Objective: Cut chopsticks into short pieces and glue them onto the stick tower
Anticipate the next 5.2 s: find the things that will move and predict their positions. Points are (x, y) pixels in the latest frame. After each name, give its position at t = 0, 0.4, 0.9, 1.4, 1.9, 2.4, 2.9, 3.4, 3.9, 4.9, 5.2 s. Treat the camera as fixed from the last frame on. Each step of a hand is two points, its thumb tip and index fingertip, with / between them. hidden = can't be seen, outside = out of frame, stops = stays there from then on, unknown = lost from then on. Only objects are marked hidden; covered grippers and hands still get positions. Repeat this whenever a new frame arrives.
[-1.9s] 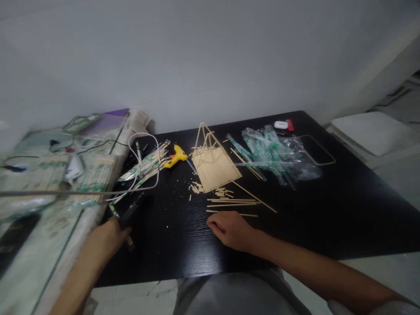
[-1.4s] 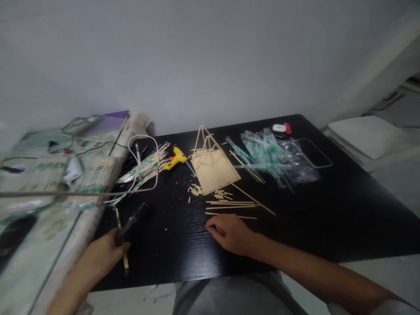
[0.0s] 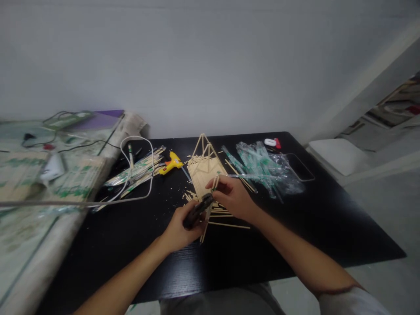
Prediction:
black cutting pliers: (198, 211) (199, 205) (197, 202) (197, 203) (203, 208) (204, 209) (200, 205) (200, 207) (200, 209) (179, 191) (175, 189)
wooden chopsticks: (209, 210) (211, 212) (211, 207) (210, 209) (211, 210) (211, 212) (214, 209) (214, 210) (213, 211) (237, 210) (254, 199)
left hand: (205, 224)/(203, 218) (209, 222)/(205, 220) (211, 218)/(203, 219) (209, 221)/(204, 220) (206, 222)/(202, 223) (205, 224)/(207, 222) (208, 216)/(208, 213) (209, 217)/(205, 219) (209, 217)/(205, 220) (196, 199)/(192, 202) (191, 196)/(188, 200)
right hand: (214, 195)/(208, 190) (208, 191)/(206, 190) (214, 194)/(212, 186) (215, 197)/(216, 192) (209, 196)/(216, 194) (207, 195)/(218, 192) (208, 192)/(215, 190) (208, 190)/(211, 193) (209, 187)/(206, 194) (223, 185)/(222, 198) (245, 173)/(242, 186)

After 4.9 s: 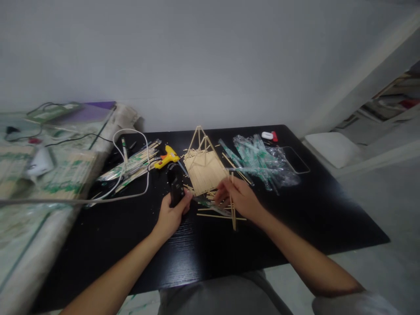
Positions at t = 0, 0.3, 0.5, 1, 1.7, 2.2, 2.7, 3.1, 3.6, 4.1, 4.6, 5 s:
black cutting pliers: (175, 185) (171, 183) (166, 181) (169, 179) (180, 181) (181, 182) (182, 181) (182, 181) (173, 177) (175, 178) (178, 180) (189, 186)
clear and green chopstick wrapper: (211, 205) (213, 204) (211, 199) (210, 199) (247, 148) hidden hidden hidden hidden hidden hidden hidden
green printed plastic wrapper: (230, 154) (230, 154) (230, 154) (230, 154) (230, 154) (231, 156) (242, 144) (255, 144) hidden hidden hidden hidden
wooden chopsticks: (233, 202) (251, 191) (260, 185) hidden hidden hidden (254, 150) (260, 143) (204, 214) (208, 208) (204, 205) (202, 179)
left hand: (193, 193)/(189, 196) (188, 189)/(184, 194) (184, 188)/(181, 191) (187, 188)/(185, 194) (193, 193)/(194, 193) (194, 193)/(195, 194) (195, 193)/(195, 195) (196, 194)/(195, 194) (188, 188)/(187, 188) (189, 189)/(189, 189) (190, 189)/(191, 191) (189, 193)/(190, 189)
right hand: (220, 178)/(219, 191) (241, 166)/(238, 179) (264, 153)/(257, 165) (215, 206)/(218, 200) (246, 154)/(252, 150) (239, 172)/(246, 168) (254, 153)/(257, 157) (254, 146)/(257, 149) (210, 218)/(210, 220) (207, 219)/(207, 219) (207, 206)/(204, 205) (205, 185)/(199, 181)

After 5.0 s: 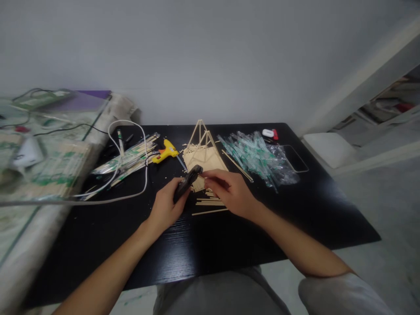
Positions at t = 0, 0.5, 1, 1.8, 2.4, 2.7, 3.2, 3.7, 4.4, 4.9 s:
wooden chopsticks: (203, 175) (198, 174) (199, 173) (198, 174) (195, 174) (195, 178) stops
left hand: (188, 189)/(189, 185) (184, 188)/(185, 180) (185, 189)/(186, 182) (185, 188)/(184, 188) (182, 190)/(180, 192) (183, 189)/(183, 189) (183, 189)/(185, 187) (182, 190)/(181, 193) (185, 190)/(184, 192) (188, 190)/(188, 191)
right hand: (205, 182)/(199, 178) (195, 178)/(194, 179) (196, 177)/(194, 181) (196, 177)/(195, 183) (193, 178)/(193, 180) (193, 179)/(195, 182) (193, 180)/(198, 190) (194, 176)/(196, 185) stops

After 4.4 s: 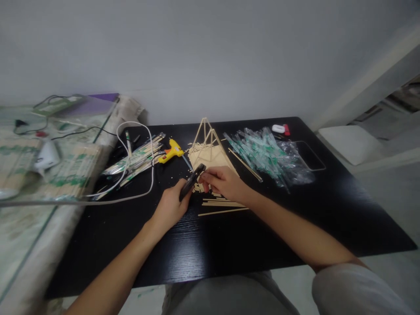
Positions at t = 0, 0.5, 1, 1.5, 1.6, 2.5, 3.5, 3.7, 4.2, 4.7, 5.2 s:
black cutting pliers: (192, 181) (192, 181) (191, 178) (192, 180) (192, 180) (193, 179) (192, 178) (190, 179) (184, 173) (184, 177) (158, 166)
wooden chopsticks: (199, 178) (201, 178) (201, 178) (205, 177) (205, 177) (222, 193) (203, 178) (201, 178) (201, 182) (199, 198) (184, 184)
left hand: (191, 190)/(191, 192) (194, 190)/(194, 191) (199, 191)/(193, 200) (187, 190)/(187, 184) (186, 190)/(186, 183) (185, 189)/(184, 177) (186, 188)/(183, 176) (185, 188)/(182, 176) (185, 183)/(180, 176) (195, 187)/(193, 195) (181, 179)/(178, 179)
right hand: (201, 175)/(200, 184) (201, 176)/(201, 183) (203, 173)/(200, 182) (203, 173)/(204, 182) (202, 173)/(205, 182) (202, 175)/(202, 184) (202, 184)/(202, 184) (199, 184)/(201, 182) (201, 177)/(200, 186) (214, 165)/(218, 164) (233, 203)/(237, 206)

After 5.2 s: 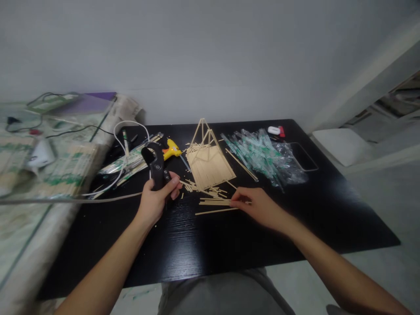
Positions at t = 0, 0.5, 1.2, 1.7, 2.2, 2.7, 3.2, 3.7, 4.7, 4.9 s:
black cutting pliers: (156, 165) (151, 166) (157, 167) (157, 165) (164, 155) (165, 154) (176, 160) (174, 180) stops
wooden chopsticks: (182, 183) (195, 203) (200, 204) (197, 212) (193, 207) (195, 203) (200, 208) (193, 195) (190, 190) (189, 189)
cut wooden stick: (219, 200) (219, 200) (223, 200) (225, 202) (199, 203) (198, 205) (202, 210) (197, 197) (194, 190) (192, 190)
left hand: (179, 178)/(176, 179) (174, 175)/(172, 181) (179, 177)/(177, 183) (179, 175)/(176, 180) (184, 168)/(178, 173) (186, 167)/(181, 169) (195, 177)/(190, 178) (191, 190)/(188, 188) (191, 194)/(189, 194) (189, 195)/(188, 193)
right hand: (230, 202)/(234, 205) (238, 204)/(232, 203) (242, 199)/(242, 202) (223, 205)/(220, 206) (203, 222)/(202, 224) (204, 227)/(201, 226) (197, 214)/(195, 211) (191, 199)/(189, 200) (191, 203)/(184, 199) (190, 202)/(189, 205)

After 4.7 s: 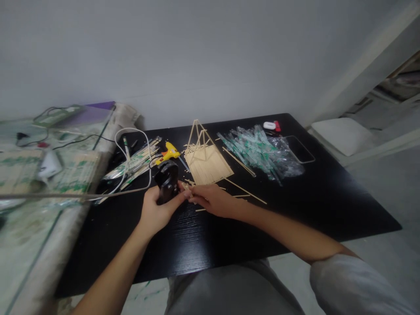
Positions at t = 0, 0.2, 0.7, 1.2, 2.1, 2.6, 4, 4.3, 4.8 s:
black cutting pliers: (167, 181) (170, 182) (171, 189) (176, 192) (171, 183) (196, 184) (197, 192) (201, 184) (186, 176)
wooden chopsticks: (188, 188) (187, 188) (193, 188) (193, 187) (199, 189) (226, 205) (220, 223) (222, 212) (236, 213)
cut wooden stick: (191, 188) (189, 188) (195, 188) (195, 188) (200, 189) (236, 174) (238, 179) stops
left hand: (189, 192)/(187, 192) (187, 193)/(186, 191) (154, 205)/(159, 183) (157, 206)/(164, 185) (152, 197)/(157, 183) (195, 191)/(190, 193) (194, 192)/(188, 207) (189, 187)/(181, 204) (179, 177)/(175, 198)
right hand: (190, 201)/(183, 198) (189, 200)/(188, 203) (189, 199)/(187, 203) (188, 200)/(188, 202) (201, 195)/(197, 195) (242, 180)/(240, 178) (208, 205)/(199, 187) (212, 197)/(203, 177) (217, 198)/(206, 189)

